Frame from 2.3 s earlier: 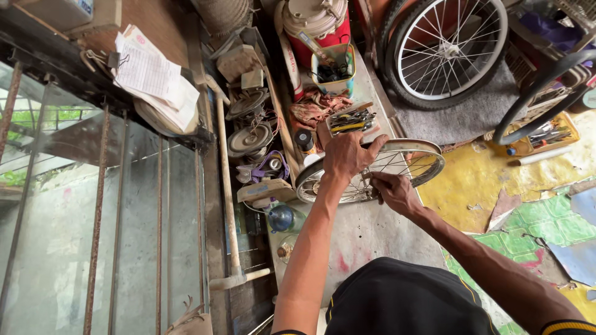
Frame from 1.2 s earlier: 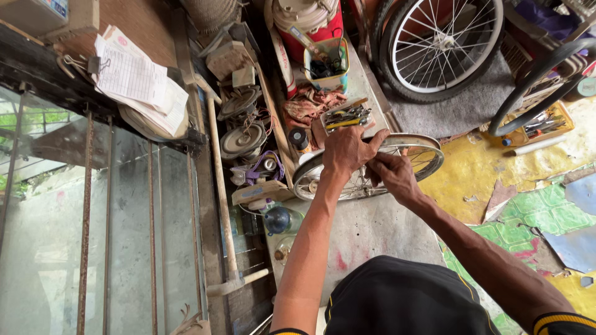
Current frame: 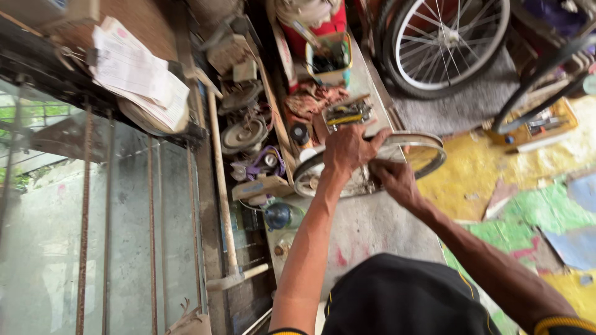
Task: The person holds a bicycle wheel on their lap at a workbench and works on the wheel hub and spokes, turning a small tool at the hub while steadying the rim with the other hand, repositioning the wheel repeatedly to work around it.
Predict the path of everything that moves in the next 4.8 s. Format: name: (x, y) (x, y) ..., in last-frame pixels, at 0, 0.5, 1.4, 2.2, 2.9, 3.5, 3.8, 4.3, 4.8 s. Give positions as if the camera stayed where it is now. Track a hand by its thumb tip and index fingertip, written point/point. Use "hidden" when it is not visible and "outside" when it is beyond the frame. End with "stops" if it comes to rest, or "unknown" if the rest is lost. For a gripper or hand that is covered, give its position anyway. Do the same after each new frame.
small brush-like hand tool: (372, 171) (372, 168) (371, 168) (370, 166) (370, 169) (367, 165) (367, 167) (371, 170) (391, 154)
left hand: (390, 135)/(374, 123) (390, 131)/(374, 122) (391, 132)/(376, 120) (388, 129)/(373, 120) (387, 134)/(375, 123) (382, 129)/(367, 128) (385, 130)/(367, 131) (381, 131)/(370, 123) (377, 128)/(362, 132)
right hand: (374, 165)/(368, 170) (373, 163)/(368, 169) (373, 164)/(367, 168) (373, 163)/(367, 167) (372, 162)/(367, 171) (369, 163)/(365, 169) (368, 162)/(362, 164) (376, 173)/(370, 167) (397, 159)/(390, 158)

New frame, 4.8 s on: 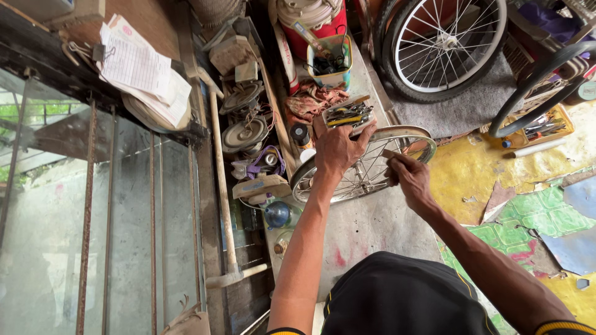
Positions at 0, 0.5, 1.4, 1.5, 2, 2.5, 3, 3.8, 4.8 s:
small brush-like hand tool: (390, 155) (368, 177) (365, 170) (361, 179) (369, 161) (357, 169) (364, 163) (363, 172) (363, 166)
left hand: (376, 128)/(361, 133) (373, 131)/(354, 135) (384, 135)/(373, 124) (385, 133)/(374, 123) (381, 127)/(362, 136) (376, 124)/(354, 137) (378, 125)/(357, 140) (378, 126)/(363, 134) (378, 127)/(357, 145)
right hand: (396, 160)/(389, 159) (369, 175)/(363, 175) (365, 164)/(359, 168) (361, 175)/(354, 174) (373, 164)/(366, 160) (361, 173)/(359, 166) (364, 164)/(358, 163) stops

